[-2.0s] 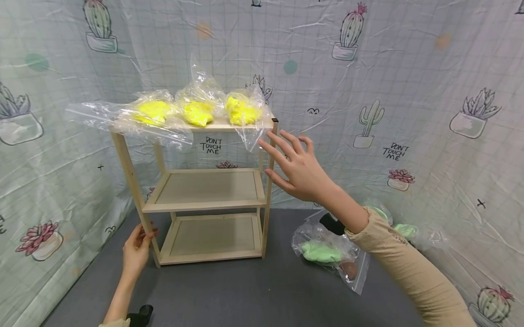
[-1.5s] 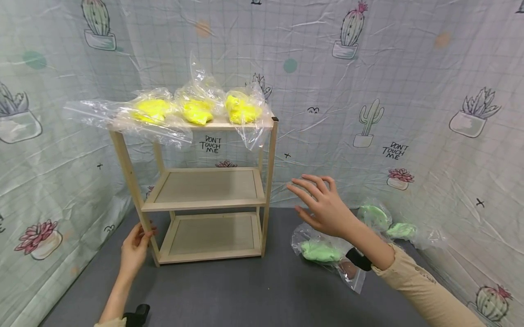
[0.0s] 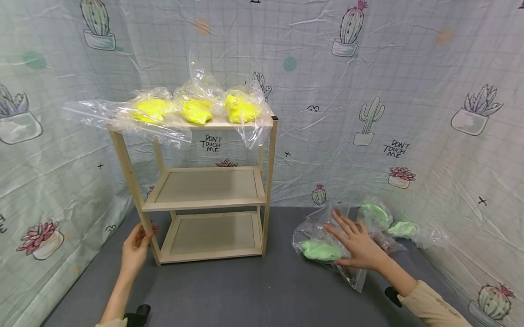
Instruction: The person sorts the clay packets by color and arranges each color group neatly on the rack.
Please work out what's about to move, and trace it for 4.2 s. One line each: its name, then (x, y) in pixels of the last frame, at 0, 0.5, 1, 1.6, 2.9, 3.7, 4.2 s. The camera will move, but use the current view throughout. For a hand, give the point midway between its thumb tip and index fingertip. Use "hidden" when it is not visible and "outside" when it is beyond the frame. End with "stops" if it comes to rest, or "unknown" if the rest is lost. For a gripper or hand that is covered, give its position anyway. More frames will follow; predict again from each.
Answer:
green clay packet: (321, 251) (321, 251) (321, 251) (321, 257) (322, 260) (316, 263) (307, 255)
right hand: (329, 246) (323, 252) (321, 257) (324, 260) (330, 256) (327, 255) (320, 247)

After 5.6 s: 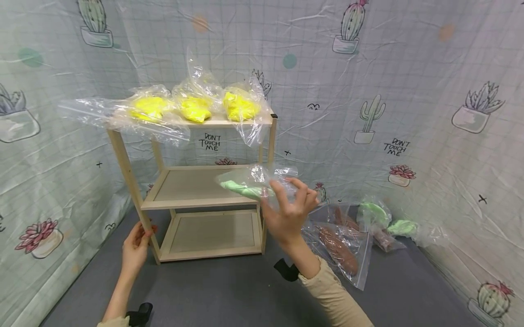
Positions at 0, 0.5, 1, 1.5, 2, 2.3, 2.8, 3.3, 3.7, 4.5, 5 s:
green clay packet: (245, 188) (233, 192) (227, 194) (229, 194) (229, 194) (226, 192) (217, 188) (201, 185) (185, 183) (177, 183) (178, 184)
right hand: (265, 188) (242, 190) (229, 204) (241, 202) (242, 203) (236, 208) (216, 204) (193, 201) (174, 202) (176, 206) (224, 217)

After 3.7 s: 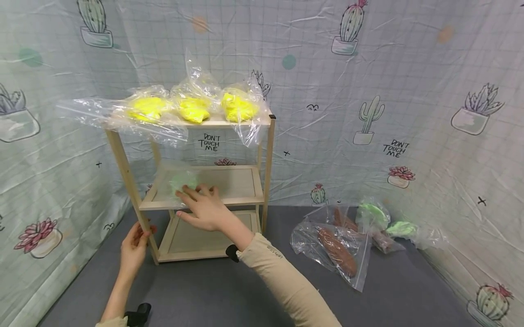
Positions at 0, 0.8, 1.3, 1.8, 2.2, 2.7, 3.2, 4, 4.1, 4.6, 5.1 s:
right hand: (172, 202) (175, 207) (222, 217) (265, 242) (304, 247) (349, 234) (371, 216) (364, 218) (363, 219) (361, 223) (365, 227)

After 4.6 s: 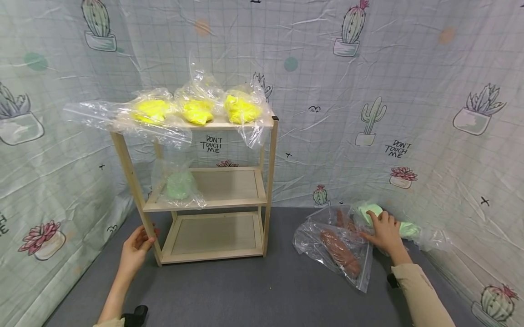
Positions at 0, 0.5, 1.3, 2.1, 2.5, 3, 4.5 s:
green clay packet: (371, 213) (371, 215) (368, 216) (355, 222) (345, 224) (323, 224) (233, 185)
right hand: (363, 224) (368, 227) (371, 229) (362, 235) (353, 241) (330, 246) (235, 207)

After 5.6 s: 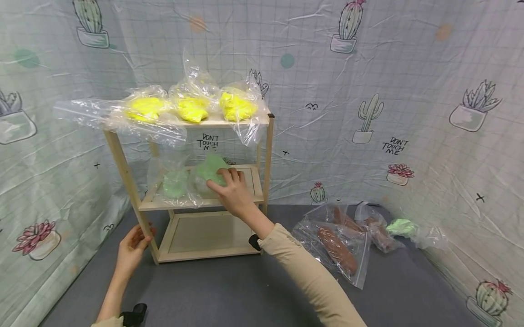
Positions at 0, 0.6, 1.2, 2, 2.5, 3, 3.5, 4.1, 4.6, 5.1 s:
right hand: (210, 184) (203, 193) (211, 197) (274, 220) (342, 223) (387, 217) (423, 215) (405, 226) (398, 238) (402, 240)

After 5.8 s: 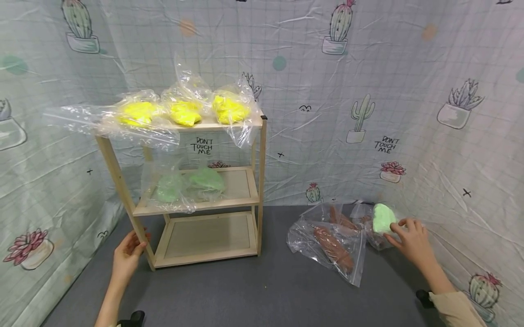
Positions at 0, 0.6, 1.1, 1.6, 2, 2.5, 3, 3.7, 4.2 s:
green clay packet: (383, 219) (364, 221) (344, 223) (320, 219) (293, 219) (257, 221) (222, 210) (212, 169) (225, 160)
right hand: (389, 235) (373, 240) (357, 245) (336, 247) (311, 250) (276, 252) (236, 238) (214, 192) (224, 176)

